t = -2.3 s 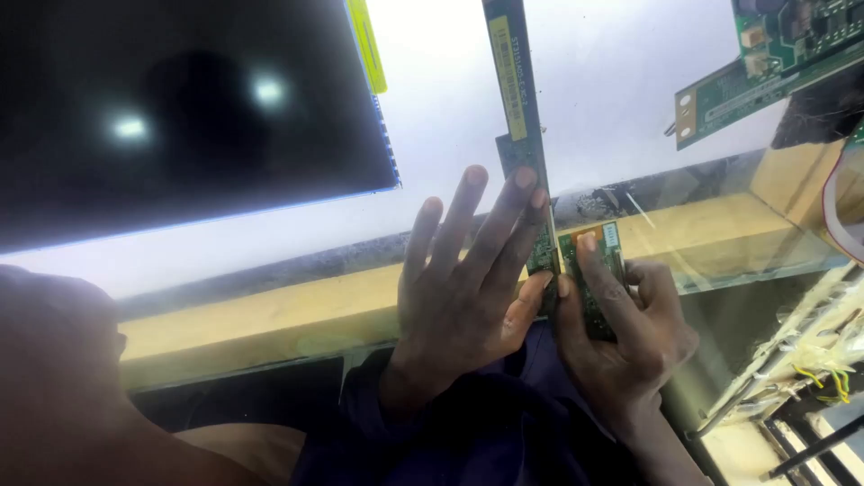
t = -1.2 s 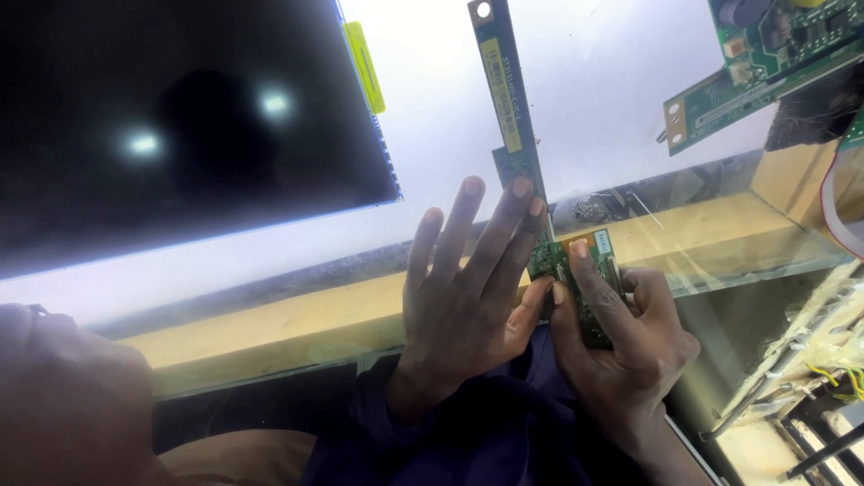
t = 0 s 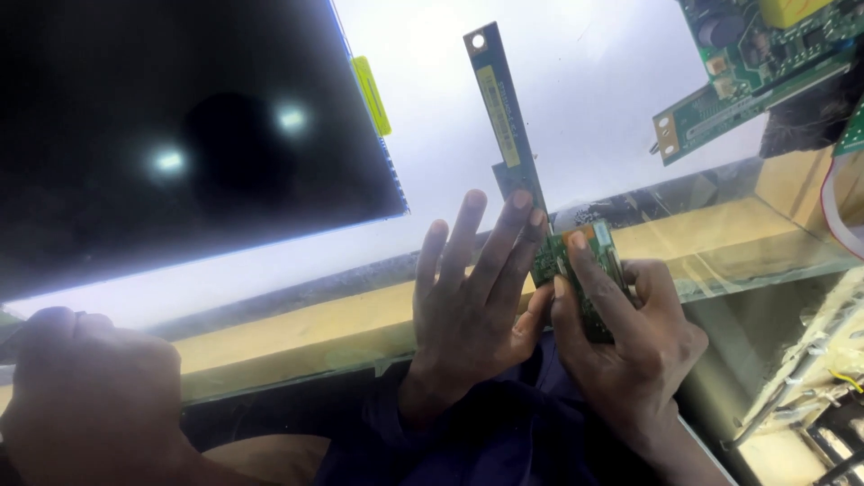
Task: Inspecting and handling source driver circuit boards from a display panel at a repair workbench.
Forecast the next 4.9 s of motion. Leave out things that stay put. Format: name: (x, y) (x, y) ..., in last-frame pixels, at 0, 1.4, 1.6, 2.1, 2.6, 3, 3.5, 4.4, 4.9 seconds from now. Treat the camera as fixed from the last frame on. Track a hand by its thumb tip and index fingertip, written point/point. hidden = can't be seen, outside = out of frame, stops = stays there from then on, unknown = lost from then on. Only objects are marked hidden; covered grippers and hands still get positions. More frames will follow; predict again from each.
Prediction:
small green circuit board piece: (591, 278) (601, 283) (599, 276) (600, 275) (648, 328) (607, 306) (602, 301) (600, 305) (599, 296)
right hand: (570, 269)/(578, 240) (575, 276)/(586, 240) (573, 267)/(585, 230) (578, 263)/(586, 232) (646, 349)/(637, 291) (593, 293)/(619, 267) (570, 297)/(590, 269) (571, 297)/(589, 271) (574, 288)/(591, 257)

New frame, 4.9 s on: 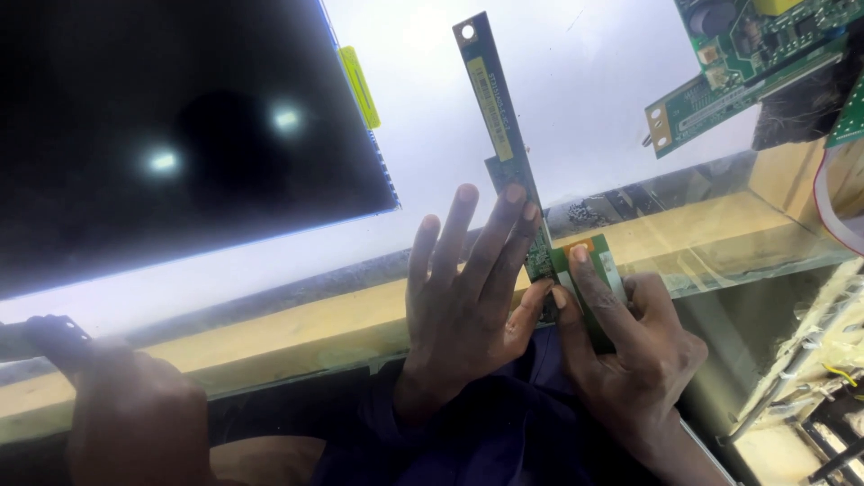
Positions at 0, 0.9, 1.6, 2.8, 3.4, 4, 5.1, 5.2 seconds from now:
small green circuit board piece: (591, 290) (588, 286) (594, 293) (586, 282) (587, 280) (584, 275) (586, 273) (582, 259)
right hand: (567, 283)/(583, 251) (563, 280)/(578, 243) (567, 286)/(586, 252) (562, 272)/(575, 234) (559, 270)/(574, 231) (561, 265)/(570, 226) (560, 261)/(571, 222) (555, 249)/(569, 208)

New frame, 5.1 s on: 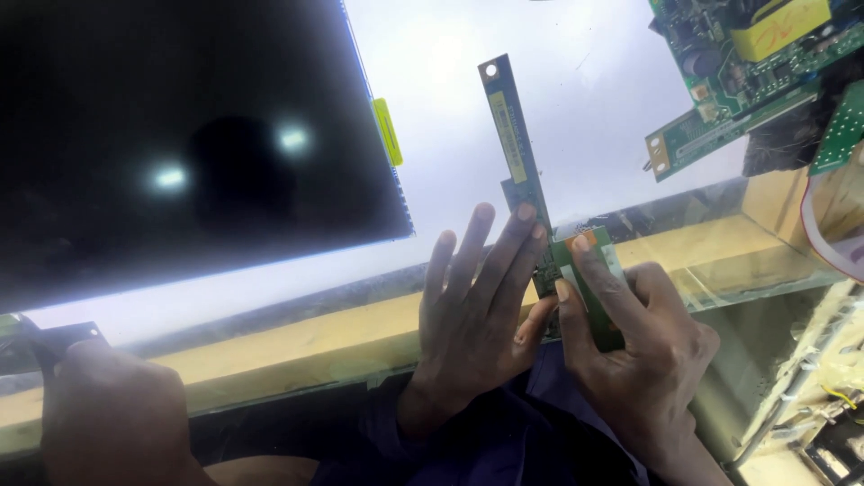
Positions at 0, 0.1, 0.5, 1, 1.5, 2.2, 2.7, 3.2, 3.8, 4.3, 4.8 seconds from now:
small green circuit board piece: (594, 285) (590, 272) (594, 278) (591, 273) (590, 269) (596, 310) (599, 313) (599, 311) (596, 306) stops
right hand: (569, 274)/(580, 238) (564, 263)/(578, 224) (570, 269)/(582, 231) (565, 262)/(578, 223) (567, 260)/(577, 223) (573, 304)/(592, 277) (576, 301)/(582, 282) (574, 298)/(581, 280) (574, 297)/(578, 273) stops

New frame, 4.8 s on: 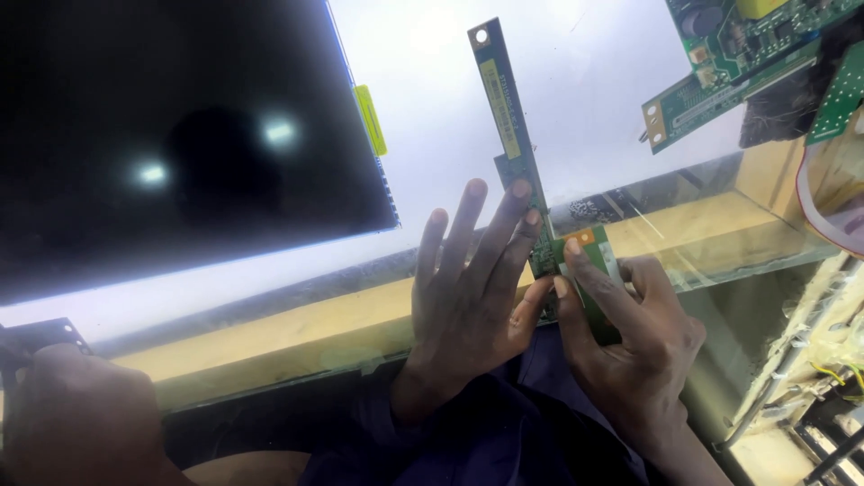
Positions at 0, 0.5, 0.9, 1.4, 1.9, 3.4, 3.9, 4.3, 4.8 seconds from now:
small green circuit board piece: (590, 282) (590, 280) (589, 273) (588, 269) (587, 266) stops
right hand: (567, 274)/(570, 247) (566, 274)/(570, 244) (561, 266)/(566, 237) (562, 262)/(568, 232) (560, 257)/(567, 229) (558, 252)/(567, 222) stops

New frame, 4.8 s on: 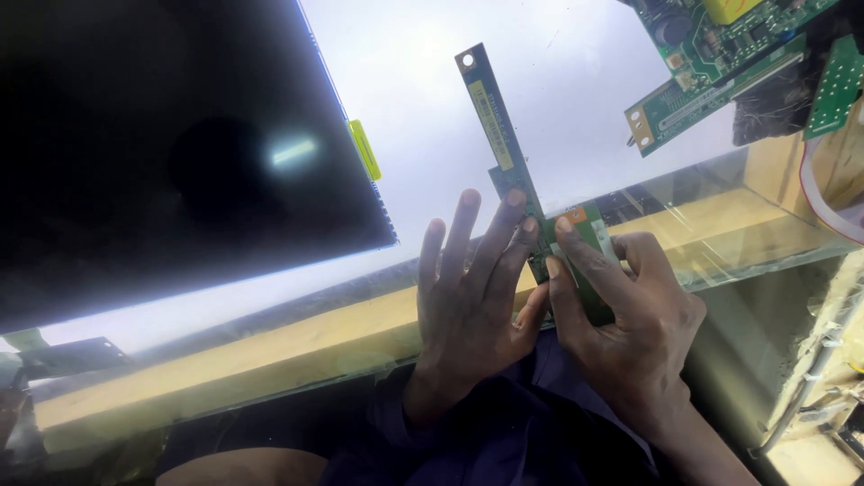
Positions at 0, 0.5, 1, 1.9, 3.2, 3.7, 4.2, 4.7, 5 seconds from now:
small green circuit board piece: (587, 262) (592, 259) (593, 263) (590, 262) (591, 262) (591, 265) (602, 234) (614, 312) (608, 297)
right hand: (559, 256)/(563, 224) (563, 253)/(565, 220) (565, 257)/(567, 223) (564, 257)/(566, 226) (566, 256)/(568, 224) (567, 262)/(571, 227) (573, 224)/(583, 191) (585, 303)/(602, 282) (576, 288)/(593, 267)

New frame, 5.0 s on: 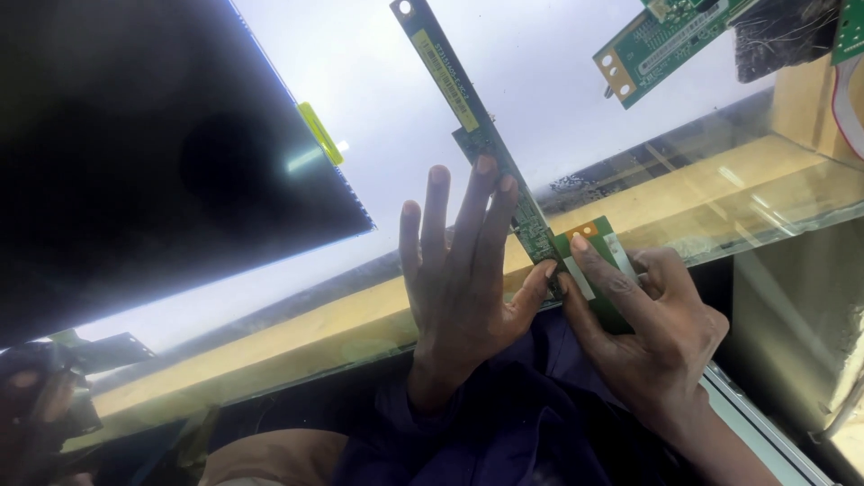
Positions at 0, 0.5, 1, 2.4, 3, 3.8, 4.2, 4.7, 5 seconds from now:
small green circuit board piece: (601, 273) (599, 275) (595, 273) (593, 267) (592, 262) (587, 258) (578, 247) (574, 241) (574, 240)
right hand: (568, 265)/(581, 240) (574, 267)/(577, 241) (572, 268)/(575, 236) (569, 261)/(570, 231) (567, 256)/(569, 227) (563, 256)/(564, 224) (557, 244)/(557, 209) (551, 235)/(552, 202) (551, 234)/(551, 201)

